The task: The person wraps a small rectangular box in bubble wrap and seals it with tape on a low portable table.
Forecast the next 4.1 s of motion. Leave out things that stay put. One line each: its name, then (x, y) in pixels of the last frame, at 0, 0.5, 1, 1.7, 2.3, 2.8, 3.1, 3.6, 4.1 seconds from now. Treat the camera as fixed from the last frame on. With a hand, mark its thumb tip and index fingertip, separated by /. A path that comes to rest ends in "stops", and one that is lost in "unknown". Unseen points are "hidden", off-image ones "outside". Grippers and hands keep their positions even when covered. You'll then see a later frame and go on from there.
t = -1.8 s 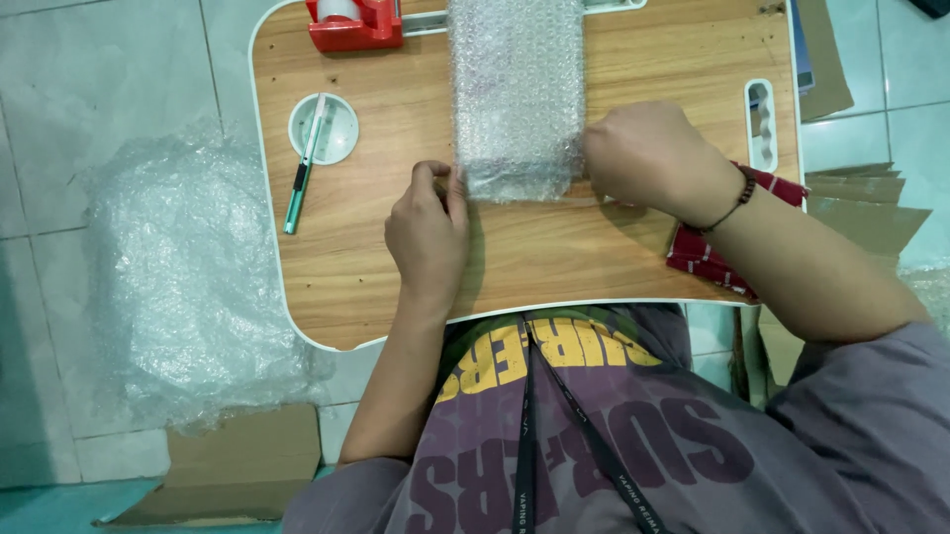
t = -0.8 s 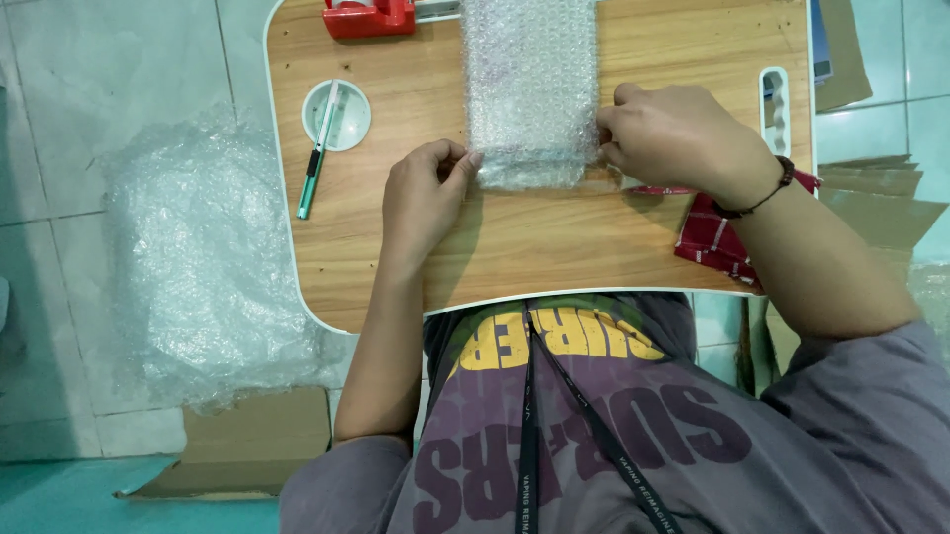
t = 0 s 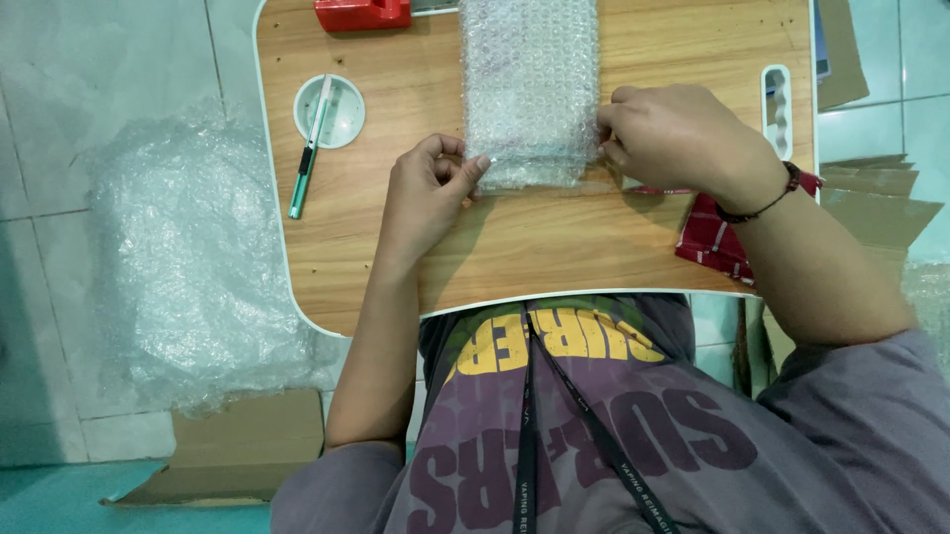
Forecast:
green utility knife: (310, 148) (310, 148) (310, 148) (310, 148) (310, 148) (317, 154) (496, 186) (587, 183) (594, 180)
left hand: (484, 162)/(471, 158) (483, 169)/(470, 160) (484, 175)/(468, 156) (477, 167)/(457, 140) (456, 136)/(429, 123) (316, 176)/(303, 171) (476, 215)/(471, 180) (573, 210)/(580, 186) (588, 200)/(587, 197)
right hand: (613, 140)/(618, 138) (614, 140)/(619, 138) (613, 141)/(619, 134) (626, 153)/(622, 123) (624, 156)/(621, 136) (628, 150)/(625, 131) (640, 149)/(633, 134) (631, 153)/(638, 144) (630, 157)/(636, 145)

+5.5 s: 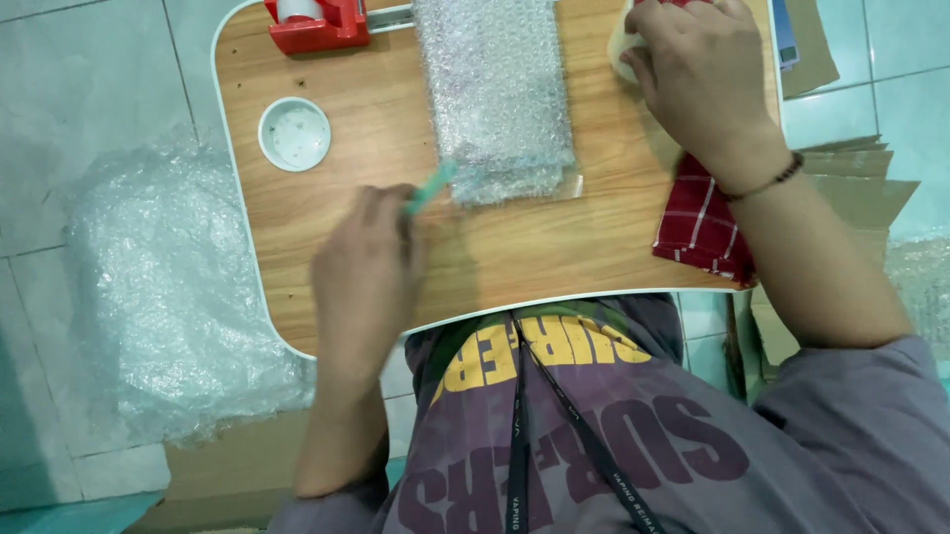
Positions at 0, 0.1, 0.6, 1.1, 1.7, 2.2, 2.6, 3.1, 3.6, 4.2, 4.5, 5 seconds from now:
bubble-wrapped box: (493, 76) (493, 76) (489, 77) (494, 75) (544, 60) (543, 84) stops
green utility knife: (419, 199) (356, 198) (340, 215) (346, 208) stops
left hand: (411, 225)/(407, 198) (358, 220)/(353, 195) (413, 190)/(397, 178) (478, 172)/(448, 183) (507, 114)/(487, 51) (473, 118)/(495, 118) (450, 191)/(446, 150) (458, 200)/(458, 206) (454, 196)/(447, 217) (462, 200)/(448, 219) (459, 201)/(447, 219) (487, 227)/(474, 210)
right hand: (634, 51)/(634, 25) (639, 44)/(631, 12) (573, 141)/(574, 153) (553, 129)/(569, 132) (602, 103)/(618, 83) (555, 161)/(521, 142) (551, 208)/(545, 187) (517, 221)/(520, 198) (520, 190)/(521, 193) (533, 191)/(530, 197) (555, 212)/(542, 202) (550, 210)/(553, 204)

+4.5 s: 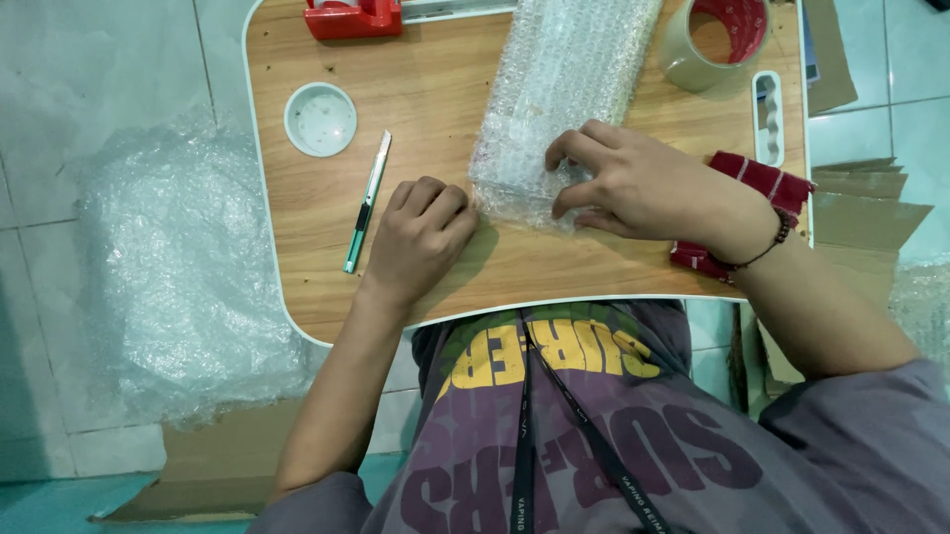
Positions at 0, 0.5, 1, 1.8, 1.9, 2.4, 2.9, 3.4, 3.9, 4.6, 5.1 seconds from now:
left hand: (476, 198)/(463, 217) (504, 227)/(492, 209) (589, 214)/(580, 221) (586, 237)/(580, 240) (588, 242)/(578, 245) (587, 243)/(581, 235) (593, 251)/(590, 241) (591, 251)/(590, 242) (590, 249)/(585, 244) (597, 258)/(597, 242) (599, 260)/(601, 240)
right hand: (573, 216)/(560, 205) (568, 214)/(571, 207) (572, 204)/(574, 194) (578, 205)/(573, 201) (577, 211)/(573, 204) (577, 209)/(584, 200) (576, 205)/(585, 198) (588, 211)/(584, 208) (578, 211)/(592, 201) (582, 204)/(580, 207) (568, 212)/(572, 205)

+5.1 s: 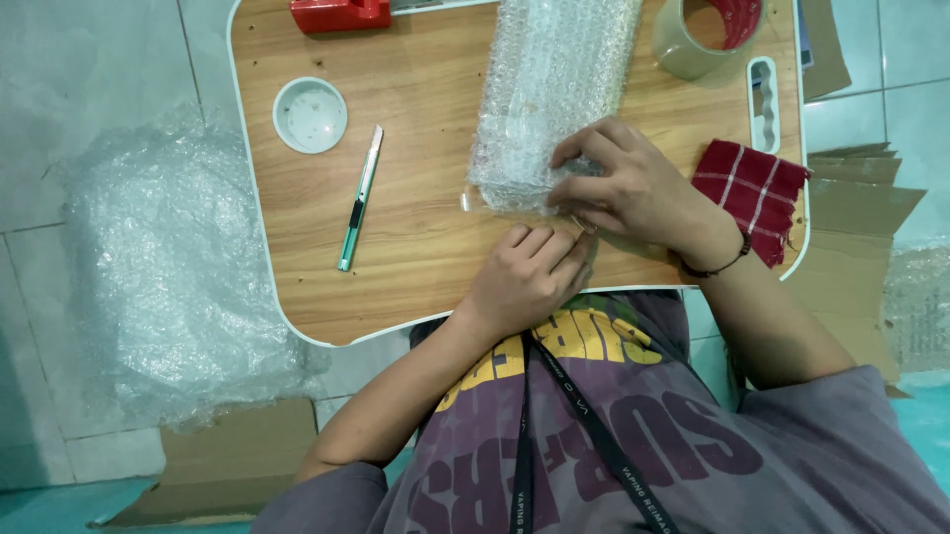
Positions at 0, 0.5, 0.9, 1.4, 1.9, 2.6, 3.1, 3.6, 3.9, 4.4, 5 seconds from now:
left hand: (589, 251)/(590, 231) (549, 224)/(560, 219) (559, 226)/(558, 234) (547, 247)/(555, 234) (457, 203)/(469, 196) (490, 214)/(479, 223) (507, 215)/(492, 225) (489, 197)/(474, 198) (489, 174)/(476, 177) (493, 167)/(479, 166) (494, 162)/(481, 164)
right hand: (557, 203)/(560, 196) (554, 204)/(561, 195) (549, 203)/(563, 190) (558, 205)/(559, 202) (571, 257)/(583, 223) (593, 216)/(595, 216) (581, 227)/(590, 230) (588, 205)/(596, 200) (592, 179)/(595, 174) (592, 175)/(597, 170) (552, 184)/(563, 171)

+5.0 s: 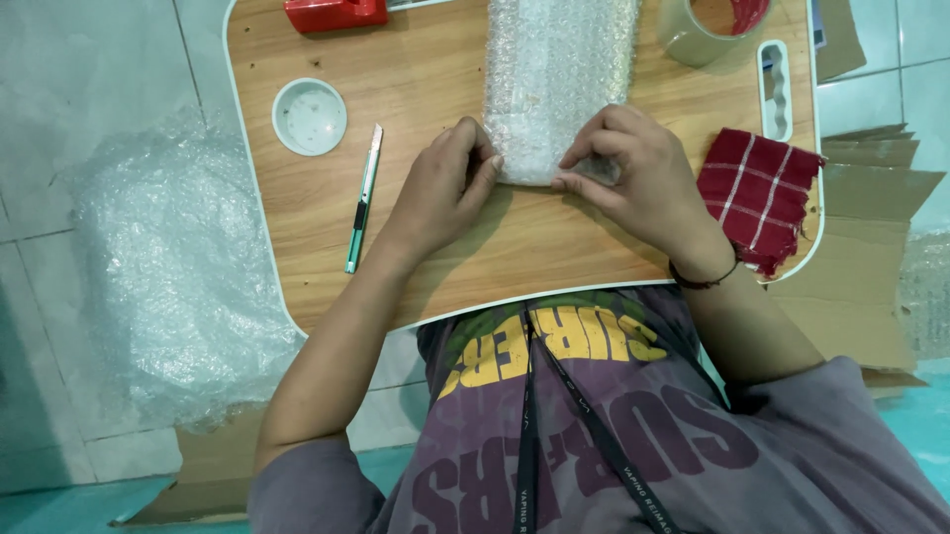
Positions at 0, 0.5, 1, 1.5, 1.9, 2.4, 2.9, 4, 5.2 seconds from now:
left hand: (497, 160)/(485, 162) (497, 182)/(488, 185) (502, 166)/(493, 176) (495, 157)/(488, 167) (499, 162)/(490, 172) (504, 166)/(492, 174) (511, 171)/(501, 179) (498, 154)/(489, 158) (494, 171)/(494, 152)
right hand: (556, 180)/(567, 167) (537, 202)/(536, 151) (556, 214)/(553, 159) (587, 189)/(592, 156) (588, 196)/(592, 154) (588, 191)/(605, 131) (591, 187)/(607, 143) (588, 158)/(624, 127) (608, 170)/(618, 110)

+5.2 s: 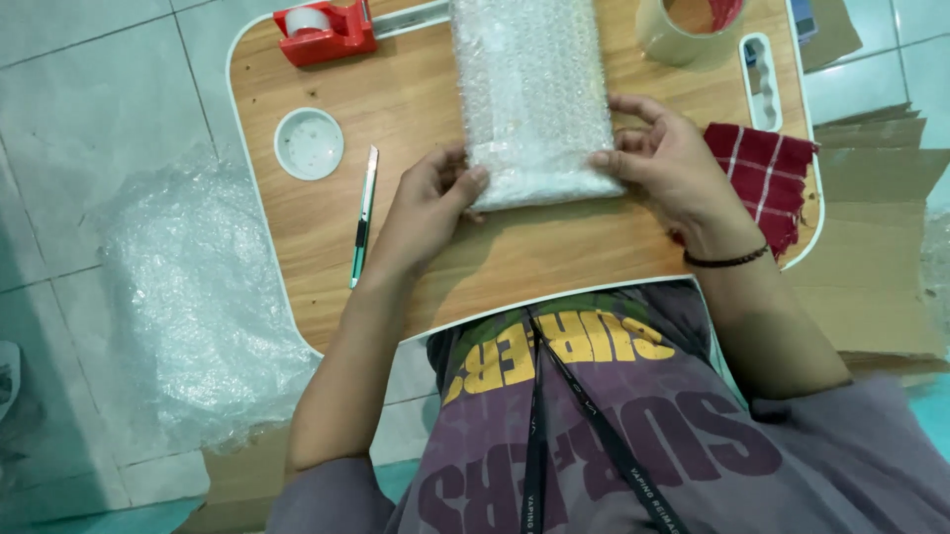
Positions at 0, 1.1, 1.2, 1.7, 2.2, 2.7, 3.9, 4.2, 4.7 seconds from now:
bubble-wrapped box: (531, 77) (529, 83) (531, 81) (525, 80) (533, 83) (520, 89) (513, 102) (504, 115) (479, 256)
left hand: (480, 173)/(481, 153) (439, 193)/(465, 160) (436, 197)/(464, 162) (439, 197)/(469, 166) (475, 220)/(478, 178) (458, 210)/(458, 166) (526, 223)/(547, 190) (502, 239)/(521, 222) (377, 302)/(402, 300)
right hand: (594, 162)/(602, 100) (629, 170)/(601, 110) (642, 169)/(602, 109) (640, 180)/(610, 122) (672, 186)/(619, 130) (623, 185)/(602, 148) (592, 207)/(589, 168) (595, 165)/(593, 141) (569, 188)/(518, 66)

